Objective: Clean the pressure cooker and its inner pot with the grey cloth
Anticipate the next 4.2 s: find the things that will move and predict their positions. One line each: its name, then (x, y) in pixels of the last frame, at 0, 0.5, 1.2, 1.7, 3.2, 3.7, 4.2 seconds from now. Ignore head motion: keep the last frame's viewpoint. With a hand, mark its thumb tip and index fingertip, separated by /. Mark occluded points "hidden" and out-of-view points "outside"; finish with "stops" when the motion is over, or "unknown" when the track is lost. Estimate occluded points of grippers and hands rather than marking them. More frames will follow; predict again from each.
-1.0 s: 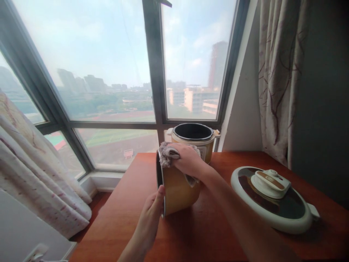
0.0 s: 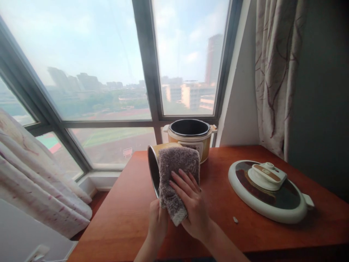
golden inner pot: (159, 169) (165, 167) (172, 181) (178, 185) (154, 188) (163, 197) (163, 193)
grey cloth: (178, 178) (186, 186) (167, 150) (168, 151) (193, 191) (188, 180) (182, 162)
left hand: (167, 196)/(173, 206) (167, 183)/(178, 183) (183, 218)/(186, 213) (181, 207)/(184, 222) (135, 199)/(138, 185) (136, 199)/(143, 190) (142, 193)/(149, 188)
right hand: (177, 205)/(169, 182) (180, 204)/(176, 180) (165, 149)/(163, 149) (164, 157)/(161, 151) (186, 207)/(194, 189) unknown

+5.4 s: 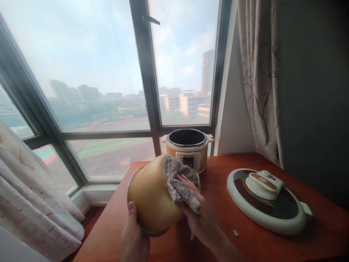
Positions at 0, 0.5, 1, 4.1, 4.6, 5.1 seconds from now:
golden inner pot: (158, 196) (163, 195) (170, 198) (168, 195) (157, 193) (151, 193)
grey cloth: (182, 186) (196, 199) (206, 182) (197, 192) (203, 196) (200, 211)
left hand: (137, 201)/(139, 191) (142, 200)/(144, 191) (147, 200)/(153, 196) (152, 218)/(161, 215) (136, 213)/(145, 213) (131, 213)/(139, 215)
right hand: (180, 201)/(177, 179) (194, 213)/(195, 192) (205, 172)/(196, 178) (193, 188)/(190, 182) (208, 184)/(203, 186) (209, 192)/(208, 196)

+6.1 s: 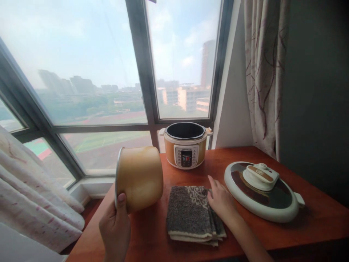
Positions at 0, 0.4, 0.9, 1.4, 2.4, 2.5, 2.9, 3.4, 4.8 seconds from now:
golden inner pot: (140, 179) (147, 170) (156, 108) (181, 112) (186, 129) (185, 131) (186, 134) stops
gold and white pressure cooker body: (185, 146) (185, 146) (185, 146) (185, 146) (185, 146) (185, 146) (183, 150) (184, 159) (191, 158)
left hand: (123, 195)/(127, 205) (127, 193)/(131, 206) (167, 144)/(164, 148) (184, 128)/(177, 130) (168, 132)/(168, 130) (168, 133)/(168, 132) (168, 136)/(167, 135) (166, 140)/(167, 139) (166, 139)/(166, 140)
right hand: (209, 192)/(206, 178) (192, 196)/(187, 188) (185, 102)/(188, 96) (204, 106)/(202, 107) (199, 125)/(201, 125) (199, 129)/(201, 127) (202, 134)/(202, 133) (205, 138)/(203, 134) (251, 173)/(251, 167)

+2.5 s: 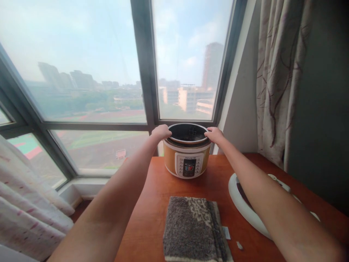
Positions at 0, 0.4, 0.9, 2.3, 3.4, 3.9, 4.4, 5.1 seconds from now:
golden inner pot: (188, 134) (189, 137) (189, 141) (187, 140) (173, 143) hidden hidden hidden
gold and white pressure cooker body: (187, 156) (189, 160) (190, 173) (194, 170) (186, 173) hidden hidden (187, 173)
white and brown cooker lid: (254, 207) (254, 207) (254, 207) (270, 202) (207, 141) (186, 140) (187, 142) (188, 143)
left hand: (169, 136)/(169, 134) (169, 139)/(168, 138) (167, 143)/(168, 142) (167, 143)/(167, 143) (158, 141)/(159, 136) unknown
right hand: (204, 132)/(206, 130) (207, 139)/(206, 137) (210, 143)/(208, 139) (260, 185)/(260, 177) (203, 124)/(205, 114) (179, 126)/(180, 120) (182, 130)/(184, 123) (183, 128)/(185, 124)

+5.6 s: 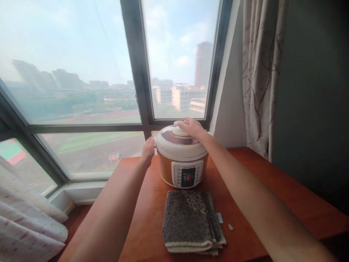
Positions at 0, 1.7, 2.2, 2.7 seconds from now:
gold and white pressure cooker body: (183, 168) (228, 178) (236, 184) (237, 181)
white and brown cooker lid: (182, 140) (231, 145) (239, 148) (238, 147)
left hand: (155, 139)/(156, 139) (197, 147)/(199, 152) (202, 151)/(205, 157) (203, 165)/(205, 172)
right hand: (181, 124)/(185, 120) (264, 144)/(261, 143) (270, 151)/(269, 151) unknown

